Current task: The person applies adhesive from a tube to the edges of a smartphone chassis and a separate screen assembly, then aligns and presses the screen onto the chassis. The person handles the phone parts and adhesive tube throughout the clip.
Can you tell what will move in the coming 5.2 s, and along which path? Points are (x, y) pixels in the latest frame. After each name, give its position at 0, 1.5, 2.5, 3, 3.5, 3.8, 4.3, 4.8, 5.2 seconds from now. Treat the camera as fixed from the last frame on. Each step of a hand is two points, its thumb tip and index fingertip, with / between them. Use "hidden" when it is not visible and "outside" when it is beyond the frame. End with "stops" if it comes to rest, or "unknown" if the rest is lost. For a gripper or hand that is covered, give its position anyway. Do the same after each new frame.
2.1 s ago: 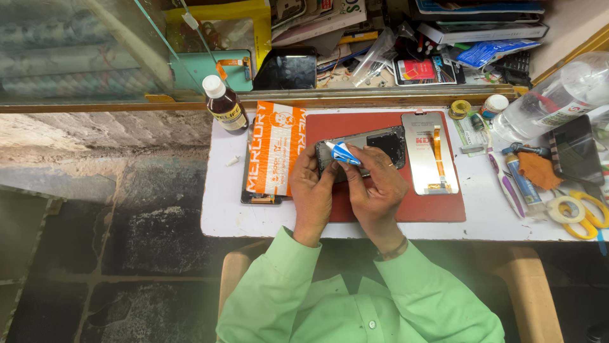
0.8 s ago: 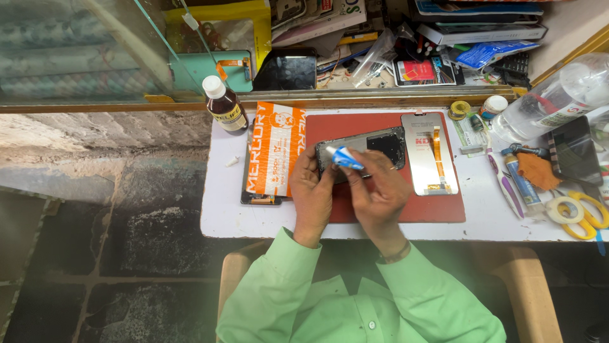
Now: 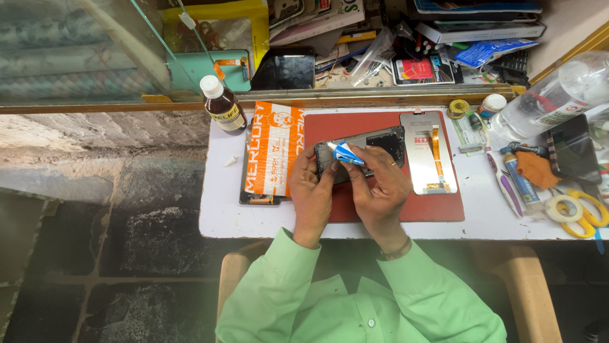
blue and white adhesive tube: (346, 154) (364, 151) (362, 151) (369, 149) (366, 150) (370, 149) stops
right hand: (345, 162)/(354, 146) (363, 158)/(371, 142) (360, 158)/(368, 143) (367, 156)/(377, 140) (364, 156)/(372, 140) (368, 156)/(378, 140) (366, 156)/(375, 140) (372, 155)/(382, 140) (371, 156)/(380, 141)

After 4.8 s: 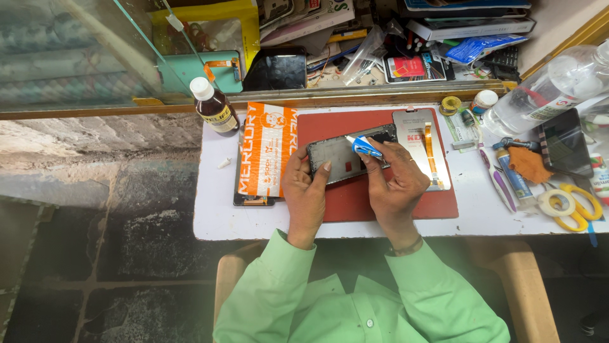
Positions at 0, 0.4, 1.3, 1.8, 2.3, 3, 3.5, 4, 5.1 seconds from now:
blue and white adhesive tube: (365, 147) (363, 148) (368, 146) (374, 144) (371, 145) (383, 144) (381, 144) (383, 152) (376, 152)
right hand: (364, 154)/(373, 139) (362, 154)/(371, 139) (366, 151)/(375, 138) (371, 148)/(380, 135) (369, 152)/(378, 138) (380, 148)/(387, 134) (378, 149)/(385, 135) (381, 157)/(388, 143) (373, 158)/(382, 143)

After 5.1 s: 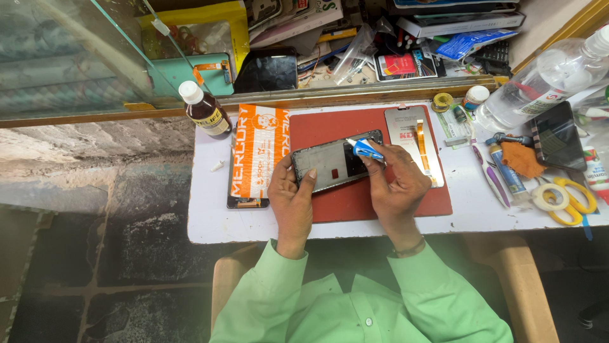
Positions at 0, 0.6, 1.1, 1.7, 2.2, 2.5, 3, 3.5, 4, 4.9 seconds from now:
blue and white adhesive tube: (367, 151) (371, 149) (371, 149) (383, 145) (375, 146) (379, 145) (376, 147) (385, 144) stops
right hand: (364, 156)/(373, 141) (369, 154)/(376, 139) (368, 154)/(376, 140) (380, 151)/(387, 138) (373, 152)/(378, 138) (377, 151)/(382, 138) (373, 151)/(378, 139) (382, 149)/(388, 137) stops

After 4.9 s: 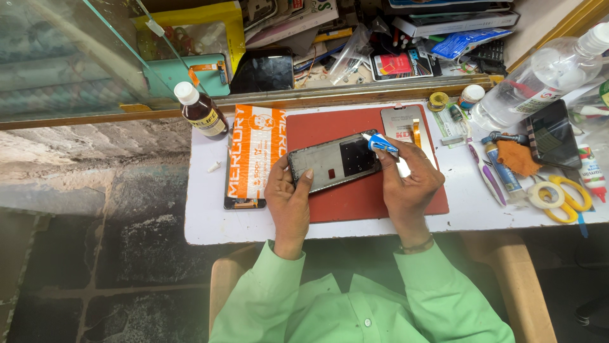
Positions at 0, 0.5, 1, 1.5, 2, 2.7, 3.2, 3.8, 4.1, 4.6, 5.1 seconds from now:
blue and white adhesive tube: (382, 144) (389, 142) (387, 142) (392, 140) (389, 142) (398, 141) (396, 140) (398, 141) (399, 144) (364, 159) (367, 147)
left hand: (310, 171)/(298, 152) (310, 172)/(298, 152) (310, 172)/(298, 152) (310, 172)/(296, 152) (310, 172)/(298, 152) (310, 172)/(298, 152) (310, 172)/(297, 151) (310, 172)/(298, 152) (309, 172)/(297, 153) (319, 175)/(288, 152) (324, 174)/(316, 150)
right hand: (379, 149)/(385, 136) (385, 146)/(393, 134) (384, 147)/(390, 136) (388, 144)/(395, 132) (386, 147)/(392, 136) (395, 144)/(405, 133) (393, 144)/(402, 133) (395, 147)/(405, 133) (397, 150)/(406, 138) (371, 161)/(368, 150) (378, 143)/(366, 138)

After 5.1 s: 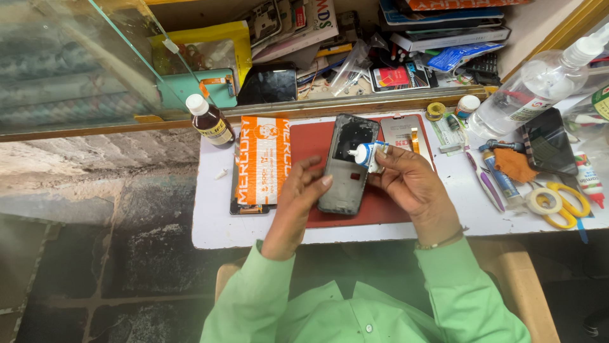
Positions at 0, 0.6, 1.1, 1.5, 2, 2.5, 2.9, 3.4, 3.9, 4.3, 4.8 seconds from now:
blue and white adhesive tube: (370, 155) (387, 131) (338, 136) (335, 138) (342, 136) (339, 135) (337, 137) (336, 138) (336, 137) (341, 137) (343, 136)
left hand: (328, 180)/(321, 157) (338, 146)/(330, 125) stops
right hand: (380, 151)/(368, 146) (388, 133)/(389, 121) (336, 144)/(344, 129) (334, 145)/(340, 130) (340, 143)/(347, 128) (338, 144)/(345, 129) (336, 145)/(343, 130) (337, 145)/(342, 131) (336, 145)/(341, 130) (339, 144)/(346, 129) (342, 143)/(350, 129)

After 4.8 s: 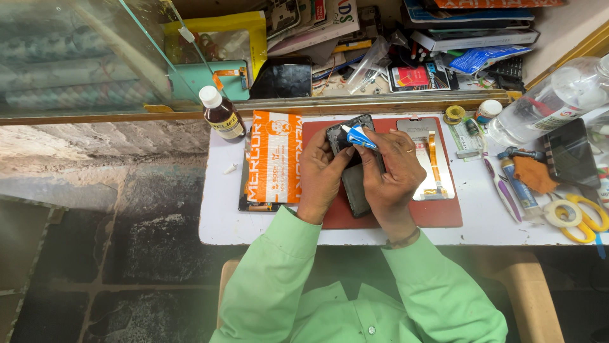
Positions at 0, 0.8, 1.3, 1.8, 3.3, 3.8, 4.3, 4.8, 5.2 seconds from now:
blue and white adhesive tube: (360, 137) (426, 152) (441, 187) (420, 213) (296, 224) (312, 221) (372, 191) (446, 177) (473, 181)
small white tube cap: (229, 169) (229, 169) (229, 169) (229, 169) (306, 181) (343, 165) (463, 160) hidden hidden
left hand: (351, 149)/(345, 127) (347, 153)/(345, 131) (350, 156)/(330, 130) (389, 242)/(375, 205) (296, 215)/(297, 195) (313, 211)/(313, 190) (368, 182)/(364, 167) (437, 168)/(432, 156) (408, 125)/(400, 113)
right hand: (358, 144)/(367, 131) (441, 153)/(441, 148) (460, 191)/(454, 177) (435, 223)/(432, 204) (310, 185)/(308, 168) (348, 172)/(350, 158) (463, 164)/(469, 155) (459, 189)/(457, 166) (474, 178)/(479, 167)

